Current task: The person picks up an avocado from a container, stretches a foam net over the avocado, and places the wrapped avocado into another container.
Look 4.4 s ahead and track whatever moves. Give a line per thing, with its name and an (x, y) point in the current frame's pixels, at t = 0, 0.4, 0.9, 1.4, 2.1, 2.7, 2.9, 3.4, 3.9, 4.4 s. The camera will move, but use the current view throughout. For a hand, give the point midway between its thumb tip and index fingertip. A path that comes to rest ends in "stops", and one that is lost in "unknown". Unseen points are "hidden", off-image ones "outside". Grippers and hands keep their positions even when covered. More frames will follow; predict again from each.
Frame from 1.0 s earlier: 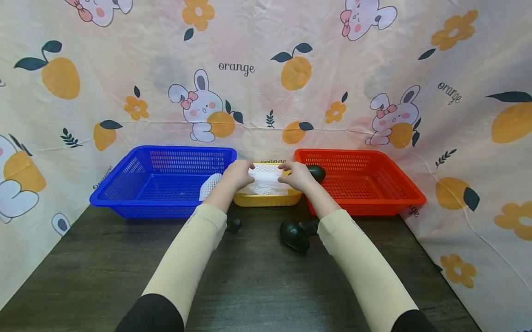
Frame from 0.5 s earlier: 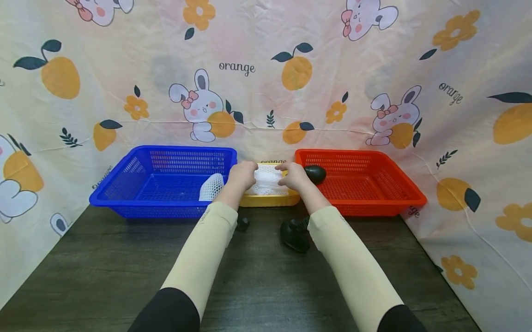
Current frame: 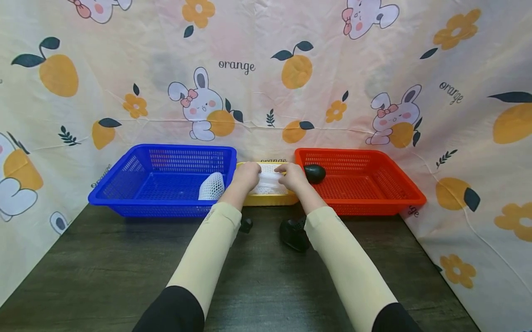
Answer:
white foam net sleeve: (268, 176) (267, 175) (268, 171) (267, 169) (267, 172) (266, 184) (265, 190) (262, 201) (260, 210) (260, 212)
left hand: (257, 174) (257, 173) (258, 168) (259, 165) (260, 167) (260, 178) (259, 183) (255, 195) (251, 204) (251, 204)
right hand: (276, 176) (276, 174) (276, 168) (277, 164) (280, 165) (284, 172) (285, 177) (285, 191) (284, 205) (280, 211)

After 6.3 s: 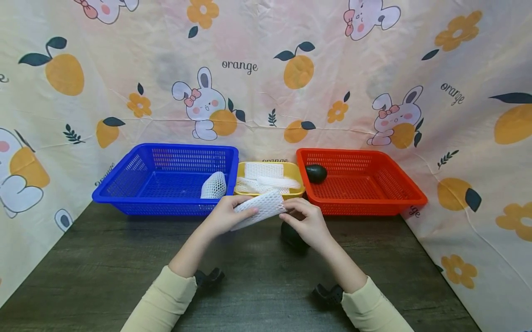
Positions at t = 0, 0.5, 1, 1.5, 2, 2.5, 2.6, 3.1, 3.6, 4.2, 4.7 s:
dark green avocado: (292, 237) (292, 237) (292, 237) (292, 237) (292, 237) (292, 237) (292, 237) (292, 237) (292, 232) (294, 230) (297, 225)
left hand: (257, 207) (245, 205) (251, 203) (261, 211) (258, 214) (254, 212) stops
right hand: (280, 214) (280, 216) (279, 216) (280, 213) (279, 215) (291, 211) (293, 213) (291, 222) (290, 226) (290, 226) (292, 221)

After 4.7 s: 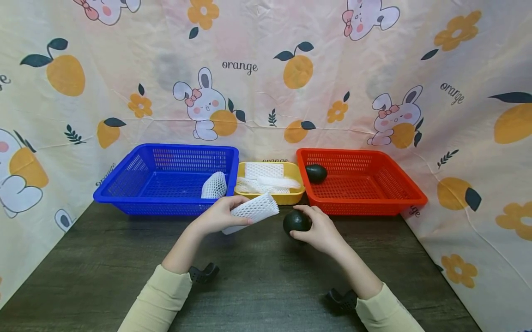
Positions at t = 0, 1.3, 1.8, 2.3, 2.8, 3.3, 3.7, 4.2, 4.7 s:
dark green avocado: (297, 224) (304, 207) (305, 204) (303, 202) (298, 200) (289, 203) (286, 205) (280, 209) (275, 209)
right hand: (292, 221) (305, 205) (309, 202) (309, 199) (304, 198) (295, 202) (290, 203) (284, 208) (285, 205)

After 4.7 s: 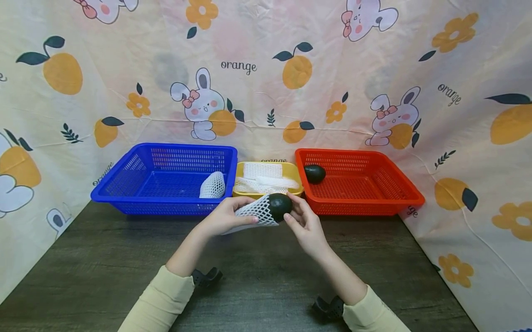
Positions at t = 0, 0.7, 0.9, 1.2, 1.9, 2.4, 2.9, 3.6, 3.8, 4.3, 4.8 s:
dark green avocado: (274, 209) (271, 209) (271, 210) (269, 210) (267, 213) (263, 214) (261, 215) (260, 217) stops
right hand: (283, 205) (284, 210) (285, 210) (282, 213) (279, 216) (278, 219) (276, 219) (277, 221) (277, 221) (279, 214) (272, 217)

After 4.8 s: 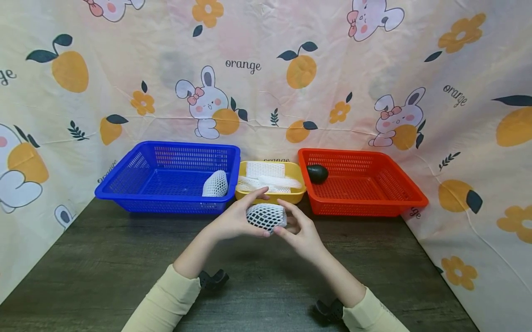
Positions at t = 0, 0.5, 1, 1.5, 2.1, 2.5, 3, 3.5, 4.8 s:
white foam net sleeve: (266, 218) (265, 220) (267, 214) (266, 210) (269, 207) (268, 207) (273, 203) (273, 204) (268, 214)
dark green avocado: (265, 218) (265, 220) (268, 214) (269, 210) (271, 207) (271, 207) (275, 203) (274, 204) (267, 214)
left hand: (269, 210) (269, 216) (265, 208) (261, 204) (261, 206) (261, 205) (259, 202) (260, 203) (268, 215)
right hand: (275, 216) (275, 217) (283, 211) (286, 211) (290, 209) (290, 210) (296, 205) (294, 206) (285, 214)

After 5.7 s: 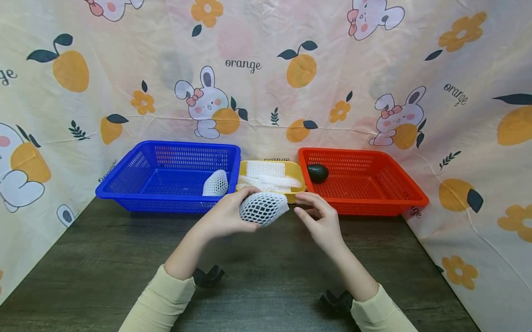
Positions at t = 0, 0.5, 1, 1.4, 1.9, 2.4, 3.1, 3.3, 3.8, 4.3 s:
white foam net sleeve: (263, 208) (249, 197) (231, 184) (219, 176) (208, 169) (198, 166) (193, 166) (193, 168) (192, 173) (192, 178)
dark green avocado: (260, 208) (247, 197) (228, 185) (217, 177) (206, 170) (196, 167) (192, 166) (192, 168) (192, 174) (192, 179)
left hand: (261, 211) (248, 198) (229, 185) (216, 178) (205, 170) (193, 167) (188, 166) (188, 169) (187, 173) (188, 179)
right hand: (295, 204) (309, 196) (318, 193) (322, 194) (323, 198) stops

